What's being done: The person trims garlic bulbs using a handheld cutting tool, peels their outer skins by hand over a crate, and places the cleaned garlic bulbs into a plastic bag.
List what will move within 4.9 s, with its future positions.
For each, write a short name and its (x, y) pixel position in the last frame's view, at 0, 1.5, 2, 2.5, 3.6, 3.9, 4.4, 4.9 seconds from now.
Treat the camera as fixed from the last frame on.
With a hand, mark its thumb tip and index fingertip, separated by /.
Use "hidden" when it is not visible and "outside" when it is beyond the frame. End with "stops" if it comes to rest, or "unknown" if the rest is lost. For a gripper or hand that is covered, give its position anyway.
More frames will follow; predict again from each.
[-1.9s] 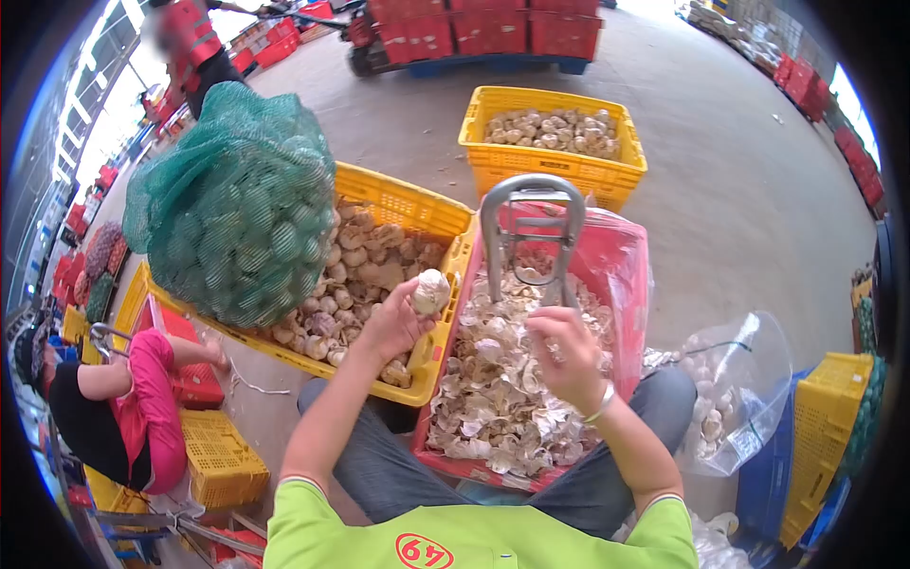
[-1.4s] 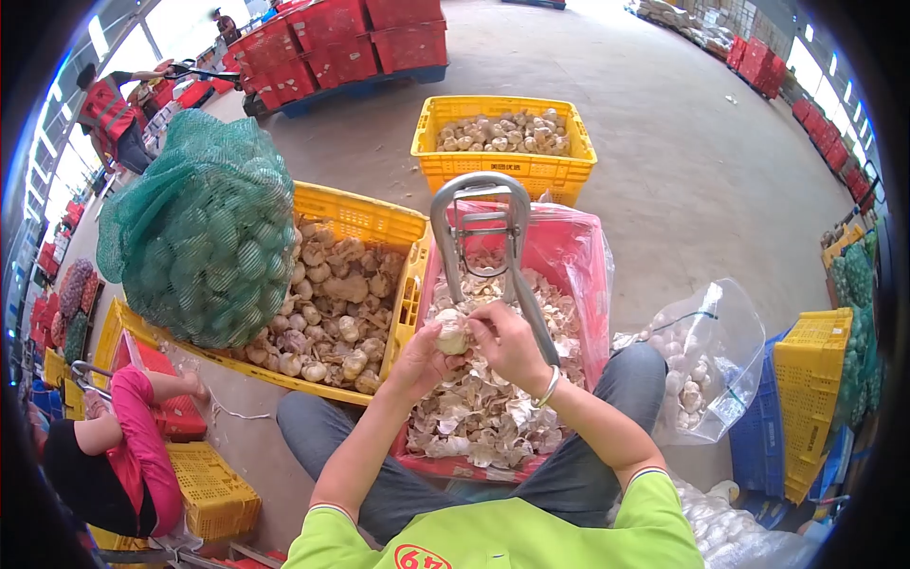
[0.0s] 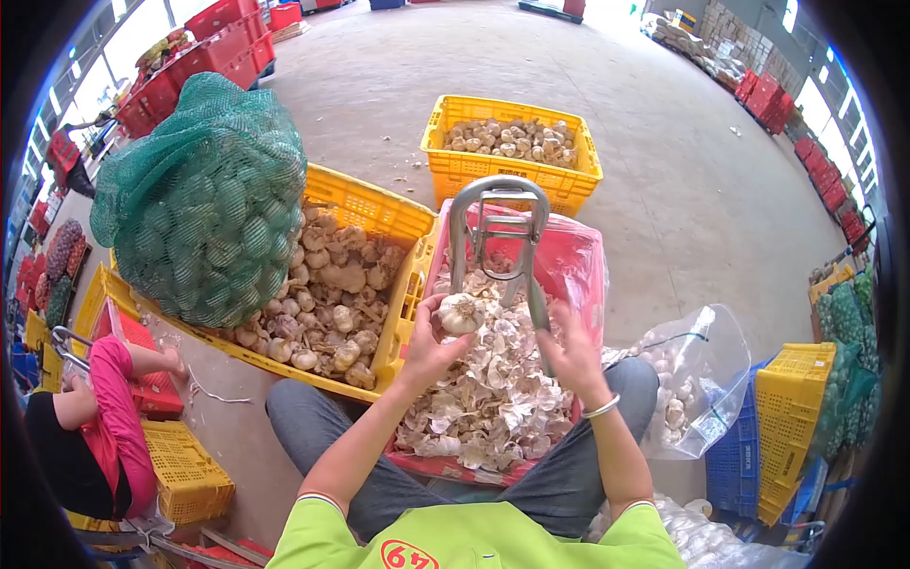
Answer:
garlic bulb: (459, 313) (499, 296) (499, 298) (499, 295) (463, 338) (472, 354) (469, 352) (462, 354)
left hand: (474, 335)/(449, 295) (501, 296)/(495, 287) (502, 299)/(495, 290) (506, 303)/(495, 289) (471, 359)/(463, 322) (475, 369)/(470, 338) stops
right hand: (537, 336)/(551, 315) (555, 371)/(558, 365) (548, 373)/(555, 368) (539, 364)/(548, 359) (473, 332)/(467, 325) (483, 331)/(479, 342) (486, 336)/(475, 344) (475, 350)/(480, 347)

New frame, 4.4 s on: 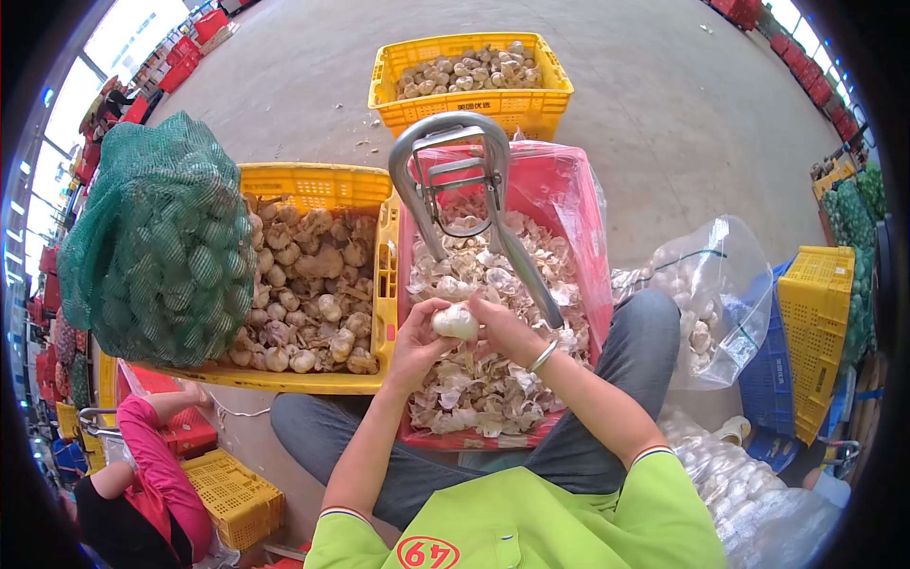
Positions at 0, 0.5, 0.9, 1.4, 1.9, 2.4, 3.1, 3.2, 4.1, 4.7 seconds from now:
left hand: (460, 339)/(447, 303) (466, 338)/(449, 300) (452, 322)/(450, 303) (432, 308)/(445, 301) (461, 325)/(458, 301) (432, 311)/(449, 307) (427, 308)/(450, 308) (434, 310)/(455, 312) (418, 303)/(462, 316) (463, 336)/(458, 305)
right hand: (469, 302)/(461, 311) (462, 318)/(468, 312) (462, 317)/(469, 310) (447, 334)/(456, 313) (466, 308)/(472, 313) (451, 323)/(451, 307) (458, 318)/(456, 304) (452, 329)/(453, 316) (460, 313)/(452, 310) (471, 302)/(463, 312)

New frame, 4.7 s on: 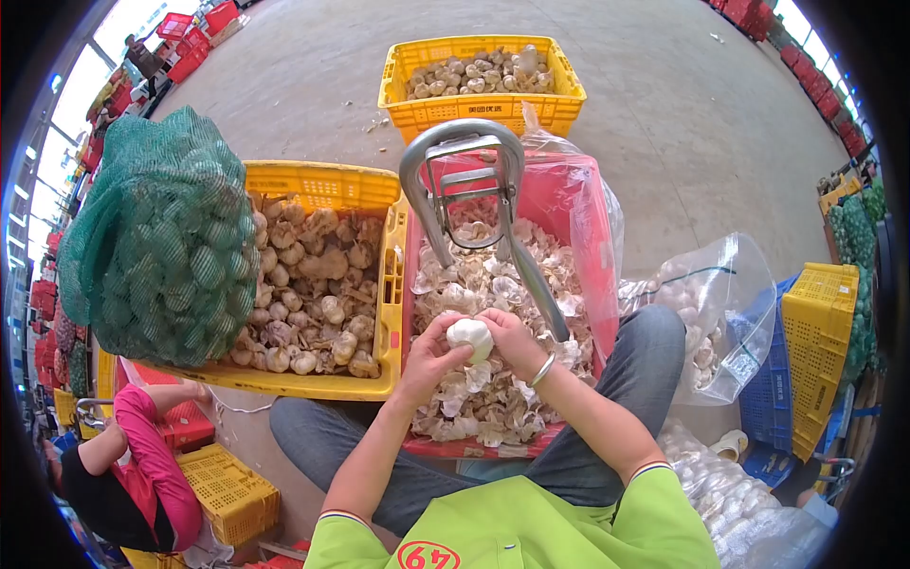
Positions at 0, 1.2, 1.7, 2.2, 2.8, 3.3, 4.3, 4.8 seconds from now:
garlic bulb: (469, 339) (456, 324) (455, 328) (453, 323) (443, 317) (449, 320) (455, 330) (453, 329)
left hand: (469, 348)/(465, 316) (447, 325)/(445, 314) (442, 324)/(442, 315) (451, 329)/(437, 314) (427, 316)/(432, 307) (427, 317)/(445, 309) (440, 320)/(457, 313) (467, 341)/(455, 305)

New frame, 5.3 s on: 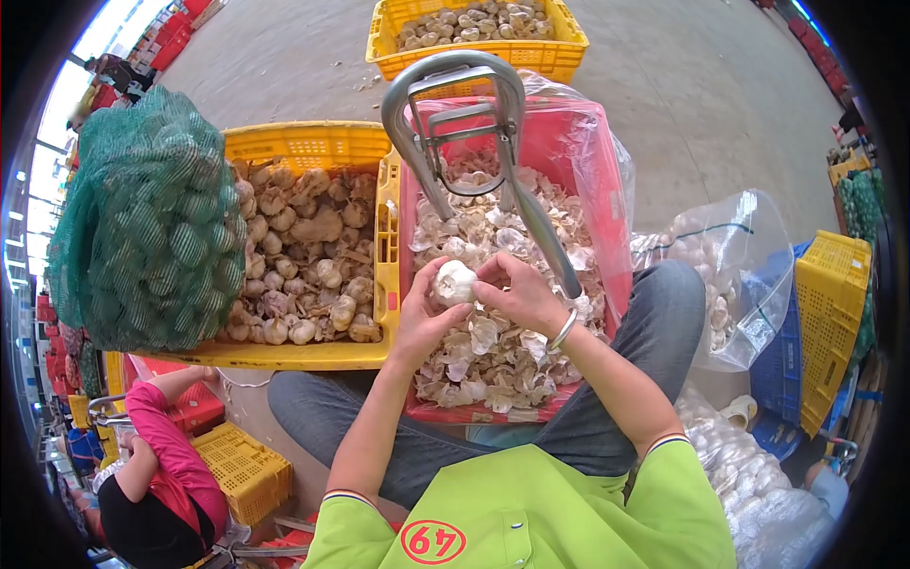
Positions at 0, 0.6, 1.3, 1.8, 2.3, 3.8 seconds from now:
right hand: (472, 288)/(484, 281) (470, 291)/(476, 291) (474, 290)/(475, 289) (487, 275)/(491, 272) (475, 290)/(476, 283) (487, 276)/(490, 270)

